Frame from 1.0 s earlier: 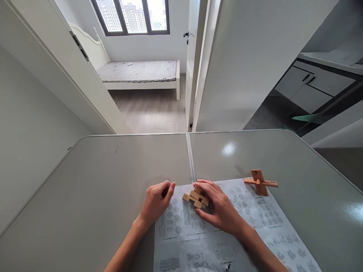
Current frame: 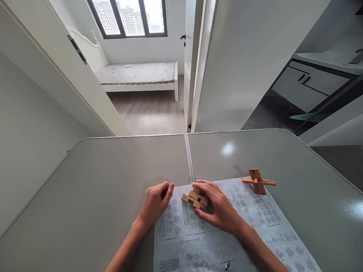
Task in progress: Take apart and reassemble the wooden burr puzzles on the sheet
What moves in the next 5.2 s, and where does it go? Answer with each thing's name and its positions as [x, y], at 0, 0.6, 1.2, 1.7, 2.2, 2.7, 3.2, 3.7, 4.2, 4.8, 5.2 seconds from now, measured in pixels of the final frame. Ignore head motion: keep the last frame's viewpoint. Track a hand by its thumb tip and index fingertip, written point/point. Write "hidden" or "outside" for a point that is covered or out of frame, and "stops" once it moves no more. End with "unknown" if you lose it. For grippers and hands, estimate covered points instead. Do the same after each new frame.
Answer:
light notched wooden bar with a wide cut: [191, 201] [191, 201] [191, 201] [190, 205] [190, 207] [193, 208] [189, 206] [181, 192] [181, 192] [182, 195] [186, 203]
light notched wooden bar with block ends: [199, 190] [199, 190] [199, 190] [199, 192] [199, 194] [199, 195] [202, 194] [202, 194] [204, 189] [205, 200] [203, 210]
left hand: [172, 185]/[165, 199] [172, 185]/[165, 200] [172, 186]/[165, 199] [174, 187]/[165, 200] [174, 189]/[166, 202] [189, 205]/[185, 206] [187, 208]/[186, 207] [178, 192]/[181, 193] [172, 187]/[180, 190] [177, 190]/[183, 196] [179, 193]/[183, 202]
right hand: [198, 207]/[193, 186] [198, 208]/[193, 186] [198, 207]/[193, 187] [199, 208]/[193, 188] [200, 210]/[193, 190] [200, 211]/[192, 190] [206, 197]/[201, 186] [211, 197]/[206, 190] [211, 193]/[206, 189] [213, 191]/[207, 189] [210, 196]/[204, 195]

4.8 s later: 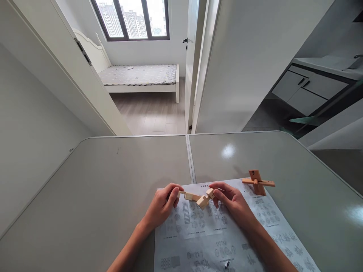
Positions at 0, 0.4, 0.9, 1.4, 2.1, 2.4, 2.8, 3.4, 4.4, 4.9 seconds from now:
light notched wooden bar with a wide cut: [183, 193] [187, 202] [189, 201] [190, 197] [196, 188] [195, 188] [200, 184] [200, 195] [195, 204] [196, 202]
light notched wooden bar with block ends: [205, 199] [204, 208] [198, 222] [197, 219] [201, 207] [200, 206] [198, 202] [194, 202] [193, 206] [191, 205]
left hand: [178, 188]/[183, 195] [180, 191]/[184, 200] [181, 194]/[185, 198] [186, 196]/[187, 190] [198, 218]/[196, 218] [198, 217]/[199, 216] [193, 205]/[195, 203] [190, 197]/[192, 203] stops
right hand: [214, 190]/[208, 189] [210, 194]/[204, 194] [200, 212]/[200, 210] [199, 214]/[202, 209] [206, 199]/[206, 198] [206, 200]/[206, 199] [210, 192]/[211, 194] [207, 197]/[207, 197] [203, 202]/[201, 202] [200, 206]/[202, 203]

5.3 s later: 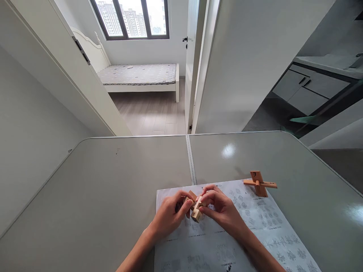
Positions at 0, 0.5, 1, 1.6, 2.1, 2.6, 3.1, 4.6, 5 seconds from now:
light notched wooden bar with block ends: [189, 204] [191, 206] [191, 206] [192, 206] [191, 207] [192, 208] [192, 208] [193, 210] [195, 212]
tan wooden bar with a narrow notch: [193, 196] [196, 194] [197, 192] [200, 191] stops
right hand: [201, 209]/[201, 204] [201, 209]/[201, 203] [202, 207]/[196, 197] [202, 208]/[199, 202] [201, 209]/[199, 203] [200, 210]/[198, 204] [200, 210]/[198, 204] [200, 209]/[198, 204] [199, 212]/[199, 207]

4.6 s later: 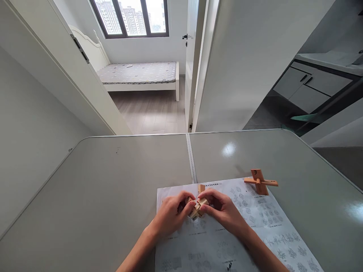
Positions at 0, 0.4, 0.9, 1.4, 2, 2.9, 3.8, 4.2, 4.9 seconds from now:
left hand: [193, 202]/[195, 204] [193, 204]/[195, 206] [192, 205]/[196, 205] [191, 204]/[194, 206] [196, 216]/[200, 202] [194, 213]/[198, 194] [195, 211]/[196, 201] [195, 210]/[197, 201] [196, 215]/[199, 201]
right hand: [200, 207]/[199, 202] [199, 210]/[199, 205] [200, 211]/[199, 204] [198, 219]/[203, 210] [198, 212]/[204, 207] [199, 208]/[199, 197] [202, 206]/[199, 197] [201, 204]/[199, 198] [202, 203]/[201, 201]

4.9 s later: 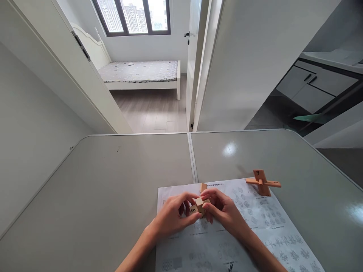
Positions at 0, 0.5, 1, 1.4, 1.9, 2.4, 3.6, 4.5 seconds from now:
light notched wooden bar with block ends: [200, 205] [200, 207] [203, 214] [201, 210] stops
left hand: [197, 215]/[200, 200] [196, 209]/[199, 204] [200, 211]/[197, 210] [198, 208]/[195, 207] [198, 207]/[195, 206] [198, 206]/[196, 205] stops

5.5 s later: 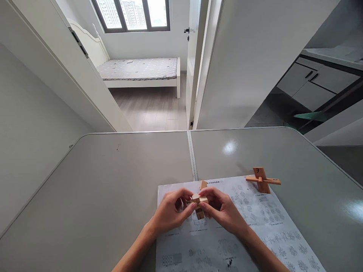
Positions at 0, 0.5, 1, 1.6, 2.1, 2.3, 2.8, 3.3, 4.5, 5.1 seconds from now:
left hand: [196, 204]/[193, 204] [196, 207]/[194, 205] [195, 206]/[194, 205] [198, 222]/[198, 196] [198, 224]/[200, 196] [198, 222]/[199, 193] [197, 222]/[198, 193] [197, 221]/[200, 193] [195, 216]/[201, 193] [194, 216]/[201, 193]
right hand: [200, 202]/[200, 199] [201, 205]/[201, 200] [201, 204]/[201, 200] [202, 200]/[202, 203] [202, 200]/[202, 202] [203, 200]/[200, 199] [202, 200]/[203, 202] [202, 200]/[207, 205] stops

